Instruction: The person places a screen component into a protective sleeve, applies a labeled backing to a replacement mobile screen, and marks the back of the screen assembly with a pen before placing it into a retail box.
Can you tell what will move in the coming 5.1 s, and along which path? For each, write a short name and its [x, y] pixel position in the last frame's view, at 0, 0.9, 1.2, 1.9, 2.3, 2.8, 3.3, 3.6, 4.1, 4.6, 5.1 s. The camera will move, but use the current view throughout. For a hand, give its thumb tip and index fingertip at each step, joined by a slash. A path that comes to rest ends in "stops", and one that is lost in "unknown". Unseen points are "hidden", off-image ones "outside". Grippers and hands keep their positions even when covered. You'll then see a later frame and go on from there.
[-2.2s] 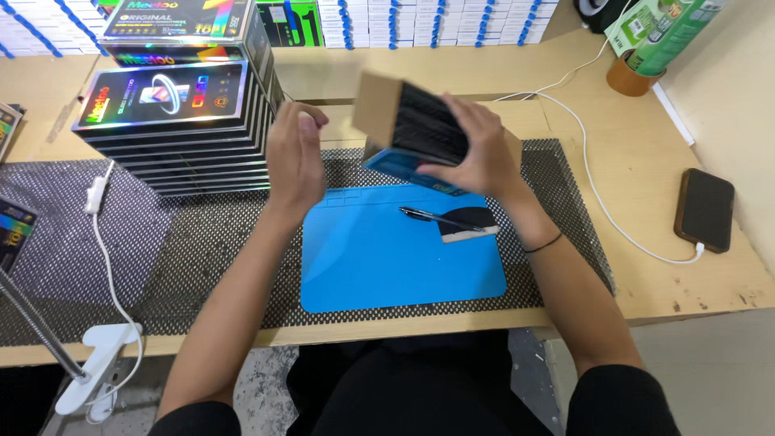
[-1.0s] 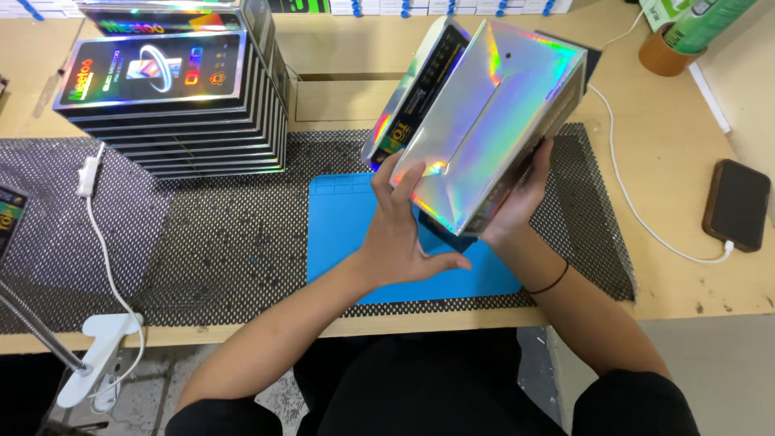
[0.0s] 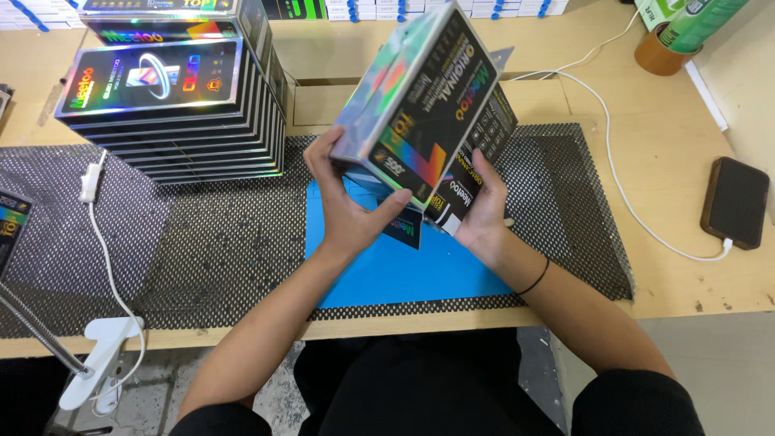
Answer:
holographic cardboard retail box: [414, 109] [376, 107] [379, 116] [367, 113] [370, 88] [374, 66] stops
stack of black screen sleeves: [475, 157] [496, 119] [517, 113] [543, 102] [557, 87] [529, 98] [493, 101] [483, 122] [458, 104] [428, 124] [405, 123]
left hand: [410, 198]/[336, 131] [327, 142]/[356, 155] [390, 180]/[386, 207] [334, 159]/[358, 141] [409, 103]/[429, 78] [399, 186]/[390, 187] [386, 172]/[379, 177] [383, 183]/[382, 170] [387, 154]/[381, 154] [423, 178]/[397, 129] [388, 161]/[398, 148]
right hand: [476, 148]/[433, 144] [539, 112]/[503, 118] [562, 106]/[521, 103] [582, 104]/[540, 84] [595, 95]/[556, 70] [556, 117]/[533, 126] [522, 133]/[497, 137] [519, 160]/[496, 155] [492, 145]/[474, 137] [439, 153]/[422, 156] [468, 148]/[435, 146]

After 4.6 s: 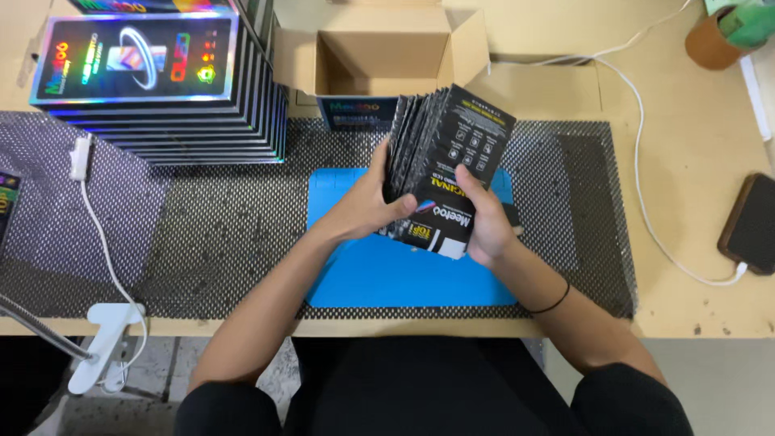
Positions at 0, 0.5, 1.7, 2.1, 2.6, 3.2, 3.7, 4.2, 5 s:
stack of black screen sleeves: [446, 170] [419, 157] [489, 128] [472, 149] [577, 94] [541, 119] [532, 114] stops
black Meetoo bubble sleeve: hidden hidden hidden hidden hidden [557, 111] [545, 97] [402, 196] [392, 188]
left hand: [434, 204]/[407, 129] [396, 173]/[408, 151] [423, 190]/[401, 148] [448, 184]/[433, 109] [573, 139]/[517, 103] [523, 136]/[497, 112] [419, 214]/[422, 175] [441, 252]/[420, 159] [418, 215]/[429, 157]
right hand: [454, 163]/[435, 162] [486, 154]/[450, 145] [463, 171]/[474, 150] [470, 168]/[475, 144] [570, 121]/[565, 100] [541, 115]/[548, 130] [530, 137]/[559, 92] [437, 259]/[424, 179] [465, 175]/[482, 197]

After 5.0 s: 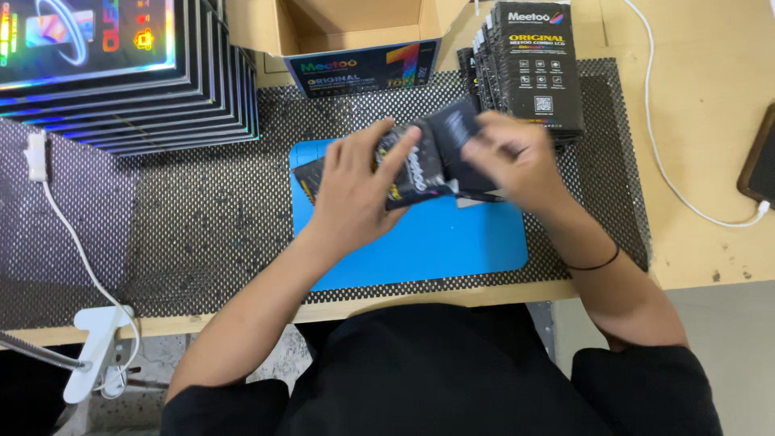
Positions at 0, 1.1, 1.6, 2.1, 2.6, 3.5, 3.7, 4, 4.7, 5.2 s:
black Meetoo bubble sleeve: [375, 167] [299, 173] stops
black replacement phone screen: [454, 136] [415, 140] [329, 97] [375, 111] [458, 180] [424, 128] [384, 104] [389, 82] [390, 96] [400, 94]
clear printed protective film: hidden [415, 140] [329, 97] [375, 111] [458, 180] [422, 150] [412, 178] [441, 156] [468, 173] [466, 176]
black pen: [467, 200] [467, 200] [441, 196] [439, 109] stops
left hand: [409, 193]/[416, 130] [415, 186]/[407, 152] [355, 137]/[329, 107] [404, 174]/[377, 122] [445, 241]/[445, 175] [428, 199]/[397, 149] [402, 174]/[363, 138] [399, 172]/[372, 142] [405, 188]/[361, 120] [410, 198]/[367, 128]
right hand: [457, 147]/[475, 170] [499, 110]/[476, 104] [443, 204]/[421, 179] [450, 158]/[455, 118] [505, 119]/[505, 98] [445, 178]/[445, 175] [458, 207]/[459, 205] [528, 174]/[532, 160] [574, 135]/[565, 132] [560, 123]/[546, 130]

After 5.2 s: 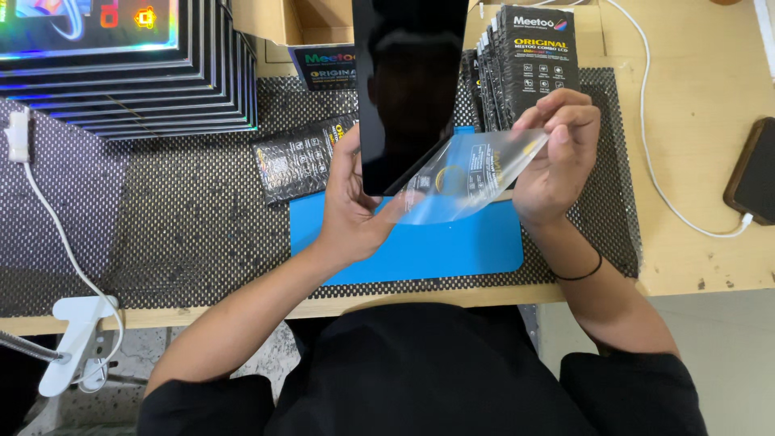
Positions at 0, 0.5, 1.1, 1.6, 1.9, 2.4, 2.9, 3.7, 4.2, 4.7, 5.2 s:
black replacement phone screen: [408, 91] [410, 87] [406, 87] [405, 86] [401, 86] [399, 82] [379, 65] [366, 78] [405, 95] [445, 134] [450, 115]
clear printed protective film: [470, 176] [464, 174] [461, 171] [457, 172] [454, 169] [444, 168] [400, 175] [379, 223] [464, 148] [462, 186] [455, 191]
left hand: [413, 196]/[373, 123] [415, 190]/[378, 126] [412, 185]/[375, 123] [414, 187]/[377, 123] [412, 185]/[375, 123] [411, 187]/[373, 122] [401, 171]/[361, 105] [383, 179]/[341, 114] [395, 175]/[376, 109] [405, 208]/[412, 179] [374, 182]/[383, 137]
right hand: [566, 127]/[551, 133] [555, 128]/[544, 136] [548, 130]/[535, 138] [541, 131]/[531, 142] [538, 132]/[528, 143] [520, 136]/[511, 148] [424, 235]/[421, 233] [394, 286]/[397, 284] [566, 120]/[556, 127] [563, 141]/[559, 144] [532, 201]/[562, 163]

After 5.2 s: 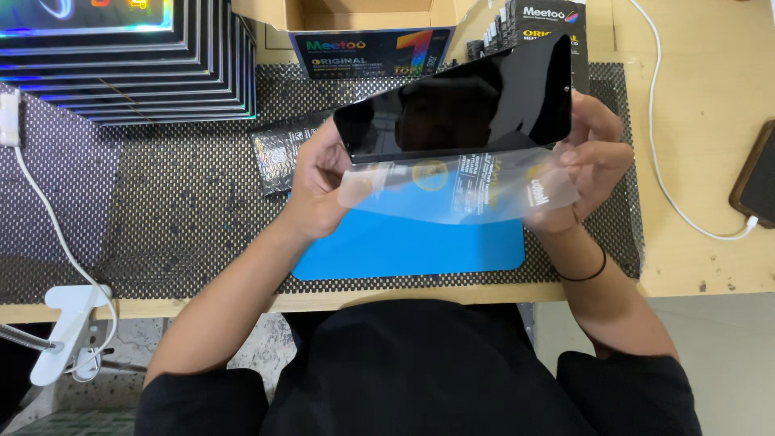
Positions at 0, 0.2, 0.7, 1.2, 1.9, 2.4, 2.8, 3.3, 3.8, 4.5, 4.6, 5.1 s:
black replacement phone screen: [458, 107] [449, 106] [413, 125] [400, 132] [398, 117] [429, 146] [429, 193] [426, 191] [425, 194] [417, 203] [416, 200] [437, 143]
clear printed protective film: [460, 187] [443, 191] [394, 206] [387, 206] [398, 191] [433, 145] [439, 160] [432, 152] [431, 160] [426, 169] [426, 165] [442, 150]
left hand: [376, 175]/[387, 128] [365, 162]/[366, 74] [324, 171]/[338, 83] [326, 168]/[335, 123] [332, 178]/[345, 88] [363, 165]/[397, 121] [364, 174]/[394, 174] [353, 150]/[378, 157] [359, 146]/[385, 164] [355, 140]/[379, 149] [355, 140]/[378, 148] [362, 136]/[384, 147]
right hand: [539, 199]/[571, 160] [565, 179]/[560, 169] [503, 204]/[500, 197] [482, 210]/[481, 206] [505, 172]/[505, 167] [514, 145]/[522, 157] [537, 121]/[535, 145] [539, 127]/[540, 145] [542, 141]/[539, 156] [530, 152]/[527, 162] [529, 147]/[525, 161] [541, 144]/[543, 153]

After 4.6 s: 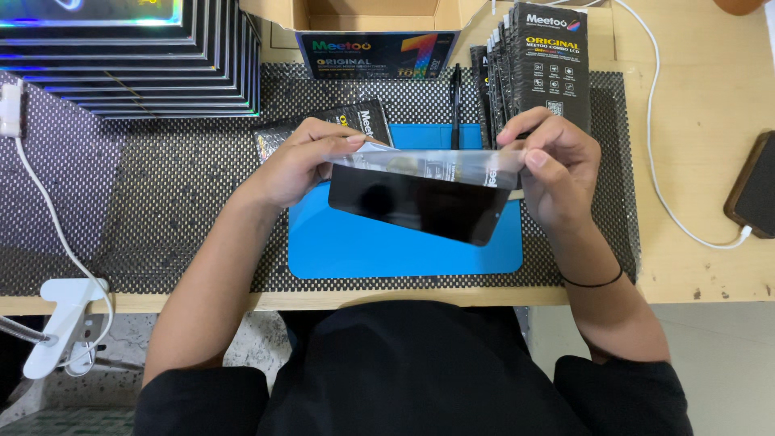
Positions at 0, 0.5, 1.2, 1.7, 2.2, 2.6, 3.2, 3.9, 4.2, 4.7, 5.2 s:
black Meetoo bubble sleeve: [322, 128] [322, 128] [322, 128] [322, 128] [327, 143] [315, 148] [304, 146] [294, 146] stops
black replacement phone screen: [419, 201] [441, 145] [421, 89] [473, 113] [433, 160] [400, 202] [400, 206] [400, 206] [400, 206] [396, 206] [420, 207]
clear printed protective film: [430, 166] [447, 151] [419, 90] [472, 113] [434, 159] [400, 202] [401, 204] [400, 207] [398, 206] [396, 206] [420, 207]
black squeegee with white felt edge: [483, 191] [483, 191] [483, 191] [483, 191] [483, 191] [483, 191] [473, 175] [422, 189] [385, 236] [386, 242] [394, 246]
left hand: [360, 140]/[383, 148] [368, 136]/[389, 147] [351, 112]/[376, 110] [409, 168]/[431, 155] [372, 175]/[367, 126] [361, 185]/[337, 143] [322, 185]/[318, 138] [415, 155]/[412, 141] [411, 155]/[406, 149] [407, 155]/[412, 137] [401, 156]/[415, 139]
right hand: [532, 151]/[528, 164] [545, 148]/[547, 157] [592, 96]/[586, 110] [503, 129]/[500, 87] [455, 154]/[450, 113] [422, 198]/[429, 160] [485, 206]/[477, 170] [465, 212]/[454, 211] [406, 270]/[396, 264] [401, 278]/[390, 268] [414, 282]/[401, 273]

